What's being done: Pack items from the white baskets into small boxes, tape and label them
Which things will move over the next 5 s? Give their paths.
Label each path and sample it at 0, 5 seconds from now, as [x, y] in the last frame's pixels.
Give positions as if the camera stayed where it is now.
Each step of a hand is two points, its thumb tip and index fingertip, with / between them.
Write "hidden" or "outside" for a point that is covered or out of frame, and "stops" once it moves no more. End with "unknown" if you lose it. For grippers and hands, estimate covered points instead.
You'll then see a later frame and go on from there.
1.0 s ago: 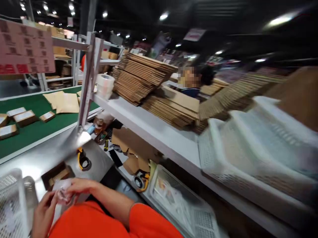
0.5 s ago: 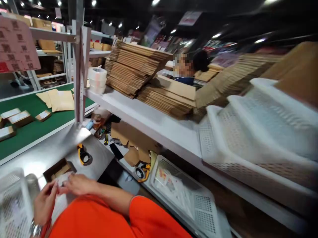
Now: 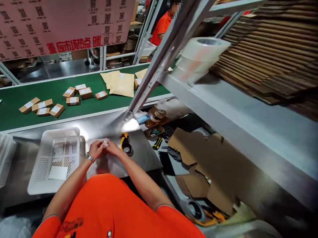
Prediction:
small bubble-wrapped item: [105, 143] [99, 156]
left hand: [103, 144]/[105, 144] [98, 160]/[101, 154]

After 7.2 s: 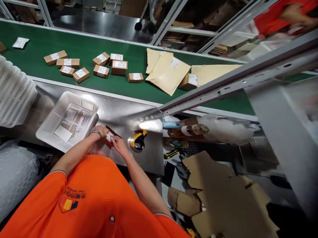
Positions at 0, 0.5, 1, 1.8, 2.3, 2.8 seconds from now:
left hand: [106, 136]/[102, 133] [100, 132]/[100, 130] [100, 131]/[100, 131] [107, 139]/[105, 134] [101, 137]/[103, 135] unknown

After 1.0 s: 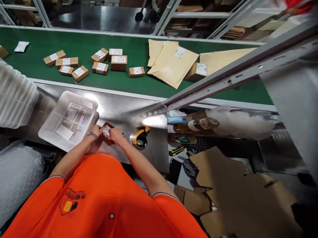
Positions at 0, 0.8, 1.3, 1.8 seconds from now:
left hand: [101, 129]/[101, 129] [107, 137]/[106, 132] [102, 135]/[103, 133] unknown

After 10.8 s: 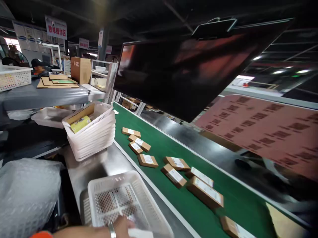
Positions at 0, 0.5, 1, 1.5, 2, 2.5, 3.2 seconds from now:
white shipping label: hidden hidden [145, 228] outside outside outside outside

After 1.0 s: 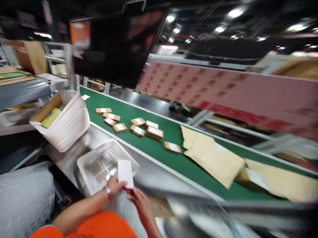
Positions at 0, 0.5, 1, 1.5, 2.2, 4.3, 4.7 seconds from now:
white shipping label: [125, 173] [154, 194] outside [175, 227] [165, 213] outside [167, 218]
left hand: [131, 180]/[126, 185] [157, 208]/[151, 212] outside [170, 223]/[164, 215] [173, 227]/[164, 221] outside [148, 224]/[142, 223]
right hand: [134, 188]/[131, 192] [171, 222]/[163, 220] outside unknown

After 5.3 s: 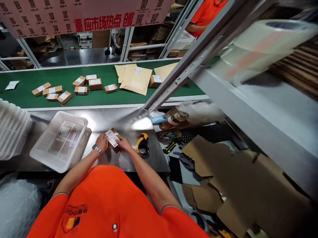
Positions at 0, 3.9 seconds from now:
small brown cardboard box: [114, 139] [114, 127]
left hand: [107, 140]/[109, 138] [89, 169]/[91, 171]
right hand: [114, 141]/[116, 142] [118, 128]/[119, 132]

